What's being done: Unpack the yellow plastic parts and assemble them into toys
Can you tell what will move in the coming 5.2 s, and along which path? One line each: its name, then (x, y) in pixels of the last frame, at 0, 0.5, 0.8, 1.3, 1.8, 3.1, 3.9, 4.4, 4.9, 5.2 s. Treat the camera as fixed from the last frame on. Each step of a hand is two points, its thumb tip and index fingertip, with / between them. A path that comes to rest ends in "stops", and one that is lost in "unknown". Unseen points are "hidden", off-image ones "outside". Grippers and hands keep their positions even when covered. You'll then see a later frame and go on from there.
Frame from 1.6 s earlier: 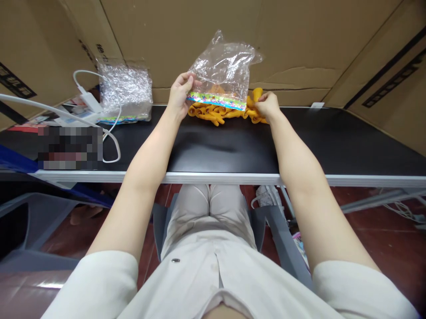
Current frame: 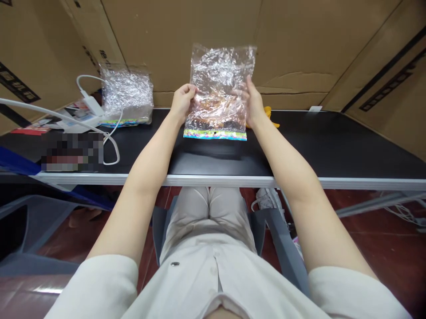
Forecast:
clear plastic bag with colorful header: (220, 92) (214, 104) (227, 91) (242, 63) (229, 67) (153, 46) (129, 93) (126, 89) stops
yellow T-handle with metal spiral: hidden hidden hidden hidden hidden hidden hidden hidden (239, 81) (218, 86)
yellow flared plastic sleeve: hidden hidden hidden hidden hidden hidden hidden hidden (252, 89) (232, 91)
left hand: (196, 81)/(198, 86) (190, 70)/(189, 89) (198, 80)/(196, 98) (218, 85)/(220, 106) (205, 84)/(210, 103) (167, 90)/(170, 71) (158, 124)/(152, 120) (158, 119)/(152, 109) unknown
right hand: (233, 69)/(231, 91) (225, 88)/(229, 99) (246, 73)/(243, 89) (264, 74)/(250, 84) (250, 83)/(241, 94) (265, 77)/(247, 90) (233, 110)/(230, 99) (233, 115)/(230, 106) (247, 95)/(244, 85) (231, 100)/(223, 94)

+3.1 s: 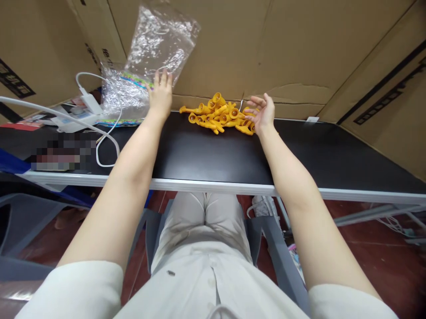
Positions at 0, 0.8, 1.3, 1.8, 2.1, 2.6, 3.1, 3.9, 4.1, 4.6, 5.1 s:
clear plastic bag with colorful header: (158, 49) (130, 93) (127, 89) stops
yellow T-handle with metal spiral: hidden hidden hidden (241, 88) (221, 92) (206, 102) (201, 106) (202, 110) (202, 112) (184, 109) (176, 114)
yellow flared plastic sleeve: hidden hidden hidden (253, 97) (234, 98) (220, 103) (216, 111) (216, 114) (217, 115) (285, 83) (284, 124)
left hand: (169, 92)/(173, 74) (158, 126)/(151, 121) (158, 120)/(152, 110) unknown
right hand: (267, 86)/(248, 98) (233, 116)/(231, 105) (234, 121)/(230, 112) (248, 102)/(246, 92) (233, 106)/(225, 100) (224, 106)/(218, 112) (219, 116)/(215, 109) (220, 120)/(215, 114) (222, 118)/(217, 114) (276, 87)/(281, 76) (277, 130)/(285, 127)

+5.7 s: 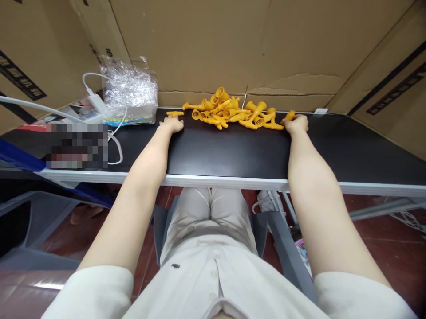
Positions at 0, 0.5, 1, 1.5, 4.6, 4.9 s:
yellow T-handle with metal spiral: (175, 114) (170, 111) (169, 109) stops
yellow flared plastic sleeve: hidden hidden hidden hidden (267, 96) (251, 77)
right hand: (281, 122)/(287, 120) (281, 122)/(286, 120) (281, 122)/(286, 120) (281, 122)/(285, 120) (264, 101)/(276, 86) (247, 86)/(256, 58)

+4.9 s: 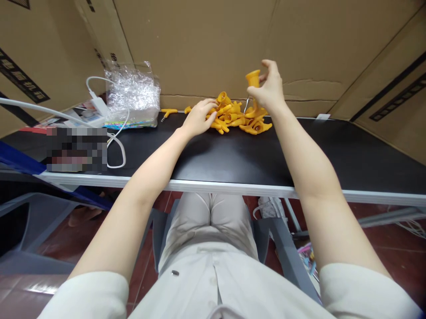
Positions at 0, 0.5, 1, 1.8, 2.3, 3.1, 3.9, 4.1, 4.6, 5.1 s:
yellow T-handle with metal spiral: (257, 110) (222, 114) (204, 111) (208, 104) (207, 108) (210, 104) (193, 107) (173, 104) (175, 111) (178, 116)
yellow flared plastic sleeve: (254, 82) (229, 84) (226, 111) (228, 108) (226, 108) (226, 108) (250, 97) (290, 87) (291, 122) (290, 121)
left hand: (216, 113)/(219, 109) (224, 112)/(223, 111) (208, 116)/(209, 109) (208, 111)/(212, 92) (212, 113)/(209, 101) (210, 112)/(212, 95) (194, 114)/(196, 107) (180, 112)/(180, 104) (179, 123)/(180, 113) (180, 119)/(181, 115)
right hand: (250, 92)/(259, 64) (226, 97)/(224, 70) (224, 116)/(224, 112) (226, 116)/(227, 109) (230, 110)/(225, 109) (228, 108)/(225, 108) (246, 98)/(242, 90) (282, 88)/(287, 79) (284, 127)/(291, 123) (286, 124)/(286, 124)

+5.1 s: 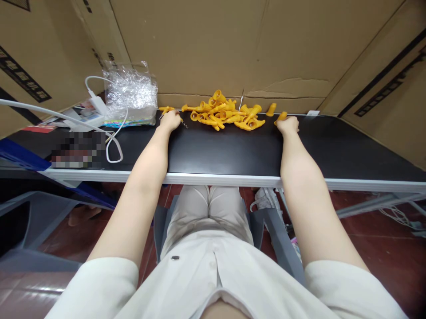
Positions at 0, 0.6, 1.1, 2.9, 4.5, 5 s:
yellow T-handle with metal spiral: (176, 114) (172, 108) (175, 106) (182, 113) (167, 108) (167, 109)
yellow flared plastic sleeve: (282, 117) (282, 113) (282, 110) (271, 110) stops
left hand: (178, 117)/(179, 113) (177, 119)/(176, 108) (179, 119)/(180, 108) (180, 128)/(185, 117) (168, 121)/(168, 114) (188, 96)/(189, 87)
right hand: (279, 120)/(279, 120) (271, 122)/(275, 119) (273, 118)/(272, 116) (267, 120)/(265, 118) (267, 114)/(264, 115) unknown

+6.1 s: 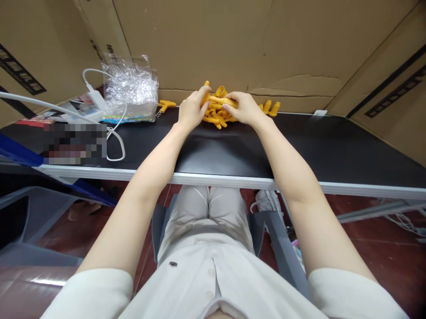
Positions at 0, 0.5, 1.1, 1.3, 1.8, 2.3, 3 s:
yellow T-handle with metal spiral: (206, 97) (208, 104) (209, 109) (209, 111) (208, 111) (208, 109) (207, 106)
yellow flared plastic sleeve: (228, 103) (224, 106) (225, 103) (225, 104) (225, 106) (266, 86) (284, 113)
left hand: (207, 104)/(211, 92) (208, 109)/(211, 99) (209, 116)/(211, 110) (208, 117)/(212, 112) (208, 117)/(210, 112) (207, 116)/(208, 110) (205, 113)/(208, 107)
right hand: (219, 107)/(222, 104) (226, 110)/(222, 105) (232, 103)/(220, 102) (231, 102)/(219, 102) (225, 108)/(219, 105) (262, 91)/(263, 85) (281, 119)/(279, 119)

